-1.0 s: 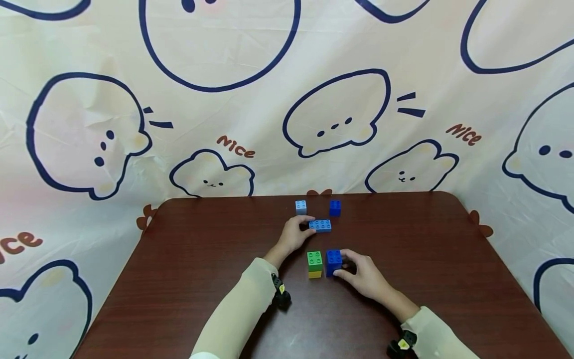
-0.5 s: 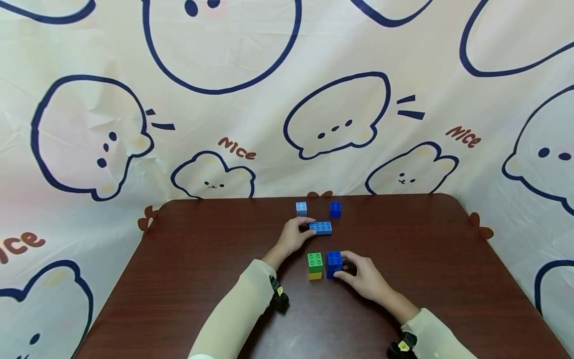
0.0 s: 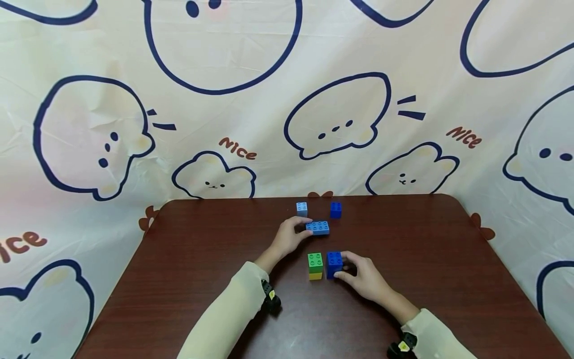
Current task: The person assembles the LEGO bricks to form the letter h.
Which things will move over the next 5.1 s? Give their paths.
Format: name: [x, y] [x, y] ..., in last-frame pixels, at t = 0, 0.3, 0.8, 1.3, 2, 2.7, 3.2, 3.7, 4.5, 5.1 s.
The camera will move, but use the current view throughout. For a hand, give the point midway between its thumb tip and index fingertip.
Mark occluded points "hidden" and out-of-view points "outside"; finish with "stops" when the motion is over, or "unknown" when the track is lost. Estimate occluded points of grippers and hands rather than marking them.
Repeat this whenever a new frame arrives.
long light blue 2x4 brick: [317, 228] [317, 227] [316, 227] [319, 231] [319, 243] [322, 254] stops
left hand: [307, 226] [306, 225] [305, 226] [307, 231] [308, 242] [310, 253] stops

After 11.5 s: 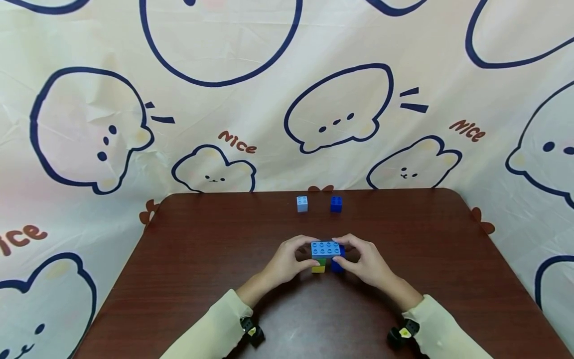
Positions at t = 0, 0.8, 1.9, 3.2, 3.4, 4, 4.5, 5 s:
left hand: [314, 252] [315, 251] [315, 250] [316, 251] [315, 251] [305, 234] [293, 202] [291, 195]

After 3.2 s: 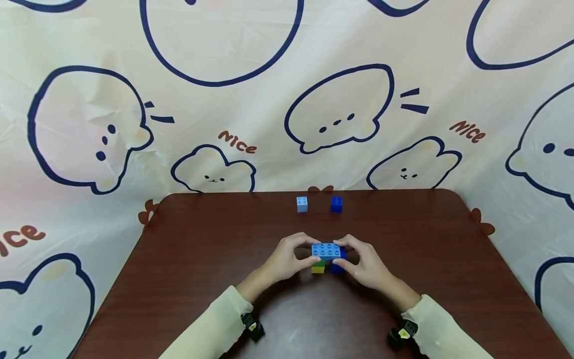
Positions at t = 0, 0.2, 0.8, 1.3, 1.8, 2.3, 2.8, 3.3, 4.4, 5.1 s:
small pale blue 2x2 brick: [302, 204] [302, 204] [302, 204] [302, 204] [302, 204] [302, 204] [302, 204] [302, 204] [308, 207] [313, 214]
left hand: [316, 252] [315, 252] [305, 234] [293, 202] [291, 196] [295, 200] [295, 200] [294, 200] [300, 202] [305, 210]

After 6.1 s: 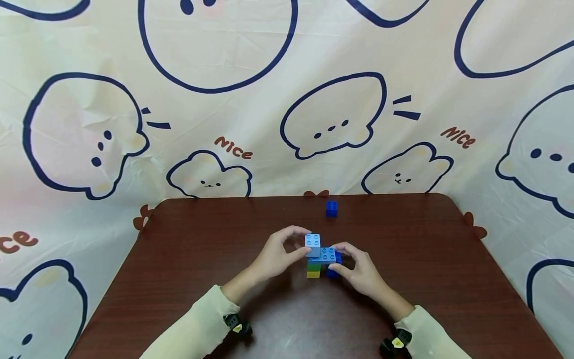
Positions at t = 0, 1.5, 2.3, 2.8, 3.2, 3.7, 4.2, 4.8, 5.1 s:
left hand: [305, 242] [309, 248] [308, 250] [308, 251] stops
right hand: [323, 257] [323, 258] [323, 258] [323, 257] [328, 252] [336, 218] [332, 200] [330, 205] [330, 206]

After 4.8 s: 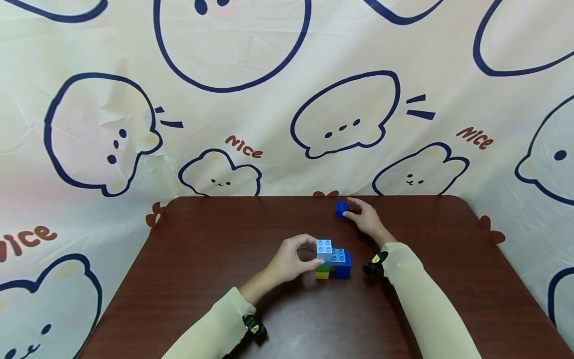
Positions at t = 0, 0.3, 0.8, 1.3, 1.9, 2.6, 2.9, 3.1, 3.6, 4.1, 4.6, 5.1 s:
small dark blue 2x2 brick: [342, 209] [341, 209] [343, 211] [349, 214] [353, 217] [350, 219] [345, 225] [340, 231] [331, 238] [327, 240] stops
right hand: [340, 205] [339, 207] [341, 211] [347, 214] [350, 216] [347, 220] [342, 225] [337, 229] [328, 238] [324, 239] stops

